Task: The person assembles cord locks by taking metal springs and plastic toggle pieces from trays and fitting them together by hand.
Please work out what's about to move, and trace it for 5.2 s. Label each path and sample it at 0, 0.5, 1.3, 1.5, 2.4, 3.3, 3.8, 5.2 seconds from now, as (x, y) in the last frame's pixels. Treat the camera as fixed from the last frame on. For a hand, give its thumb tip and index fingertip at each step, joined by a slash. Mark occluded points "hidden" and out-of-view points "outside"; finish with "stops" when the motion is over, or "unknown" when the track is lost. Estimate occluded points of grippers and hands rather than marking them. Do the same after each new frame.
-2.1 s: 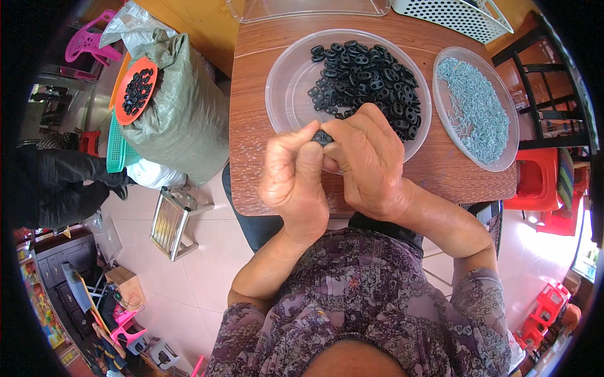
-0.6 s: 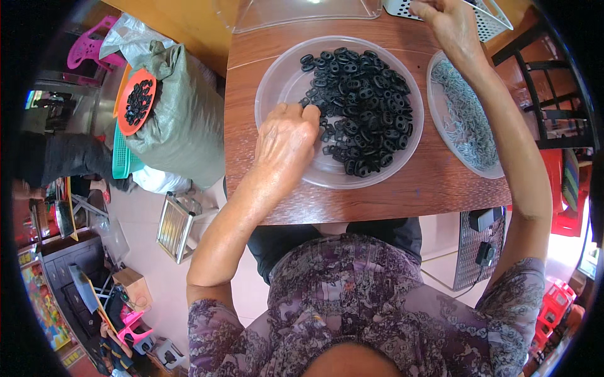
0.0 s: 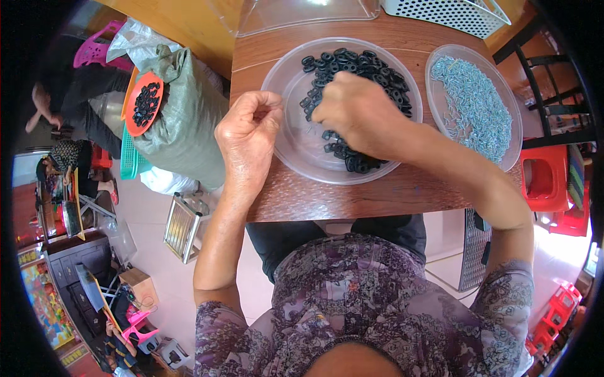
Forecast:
small black plastic toggle insert: hidden hidden hidden hidden hidden (316, 116) (311, 130) (307, 138)
tiny metal spring: hidden hidden hidden hidden hidden (329, 117) (319, 130) (312, 133)
right hand: (333, 122)/(329, 121) (308, 136)/(311, 128) (357, 98)/(356, 89) (363, 99)/(361, 91) (363, 99)/(363, 89) (339, 123)/(336, 114) (330, 129)/(326, 119) (322, 138)/(318, 126)

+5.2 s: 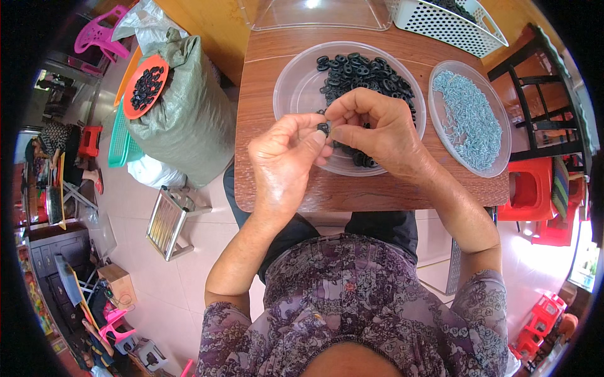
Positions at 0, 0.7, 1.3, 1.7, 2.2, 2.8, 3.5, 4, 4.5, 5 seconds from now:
small black plastic toggle insert: (323, 128) (318, 127) (317, 127) (318, 129) (304, 114) (305, 110) (300, 105) (298, 112) (315, 125) (327, 134)
black oval cord lock housing: hidden hidden hidden hidden hidden (329, 90) (328, 111) (329, 122) (337, 135) (337, 115)
tiny metal spring: (328, 123) (322, 123) hidden hidden hidden hidden (306, 101) (303, 106) hidden hidden
left hand: (323, 132)/(323, 121) (318, 133)/(317, 123) (317, 133)/(316, 122) (319, 133)/(319, 124) (304, 116)/(302, 104) (304, 113)/(302, 103) (299, 108)/(297, 103) (298, 115)/(296, 109) (314, 128)/(311, 113) (329, 138)/(320, 116)
right hand: (338, 130)/(335, 118) (329, 131)/(327, 118) (331, 130)/(332, 131) (331, 130)/(332, 129) (340, 78)/(338, 72) (333, 93)/(330, 85) (337, 112)/(335, 101) (339, 128)/(339, 114) (349, 136)/(345, 129) (347, 110)/(345, 112)

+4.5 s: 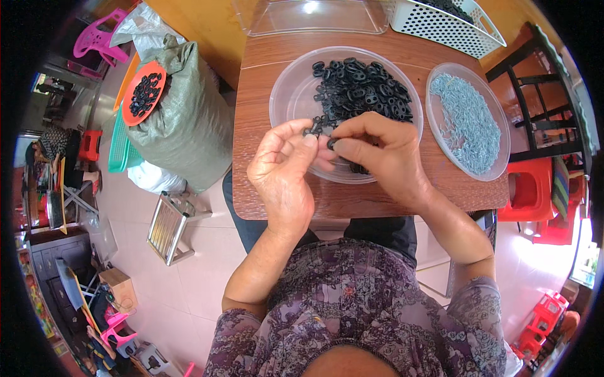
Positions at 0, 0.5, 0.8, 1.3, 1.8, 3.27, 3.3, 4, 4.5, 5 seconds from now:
small black plastic toggle insert: (311, 133) (323, 142) (321, 142) (320, 141) (320, 142) (326, 140) (326, 140) (330, 144) stops
black oval cord lock housing: (333, 143) (332, 122) (327, 126) (327, 124) (329, 125) (326, 131) (327, 131) (332, 135) stops
left hand: (310, 136)/(306, 121) (324, 146)/(315, 124) (321, 145)/(312, 124) (319, 145)/(309, 124) (319, 145)/(311, 123) (329, 143)/(326, 119) (329, 143)/(326, 118) (325, 145)/(326, 120) (318, 148)/(315, 124) (322, 150)/(320, 123)
right hand: (344, 144)/(340, 137) (343, 118)/(341, 119) (336, 121)/(335, 121) (336, 122)/(333, 117) (338, 122)/(335, 118) (343, 128)/(334, 125) (342, 128)/(334, 125) (339, 151)/(338, 126) stops

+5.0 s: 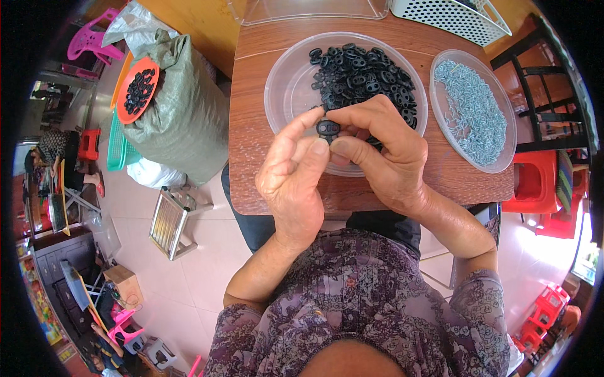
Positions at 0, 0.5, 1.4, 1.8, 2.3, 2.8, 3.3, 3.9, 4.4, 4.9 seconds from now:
black oval cord lock housing: (327, 127) (330, 128) (328, 136) (330, 134) (330, 140) (390, 74) hidden hidden hidden hidden
left hand: (320, 143)/(318, 114) (320, 143)/(315, 115) (321, 151)/(315, 123) (324, 149)/(316, 123) (322, 151)/(315, 134) (311, 93)/(314, 85) (308, 86)/(315, 81) (302, 95)/(306, 90) (323, 108)/(323, 95) (319, 104)/(329, 94)
right hand: (344, 144)/(336, 120) (345, 143)/(342, 119) (339, 152)/(339, 125) (341, 146)/(341, 124) (338, 153)/(340, 139) (393, 84)/(393, 69) outside (452, 65)/(449, 55) (447, 99)/(444, 91) (450, 112)/(446, 103)

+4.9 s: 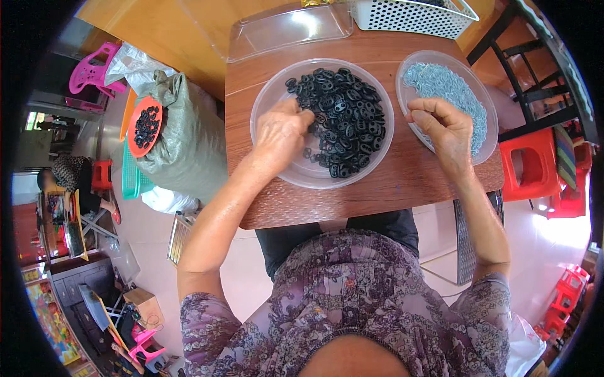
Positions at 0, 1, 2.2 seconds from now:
right hand: (417, 115)/(412, 107) (405, 124)/(401, 116) (391, 134)/(387, 126)

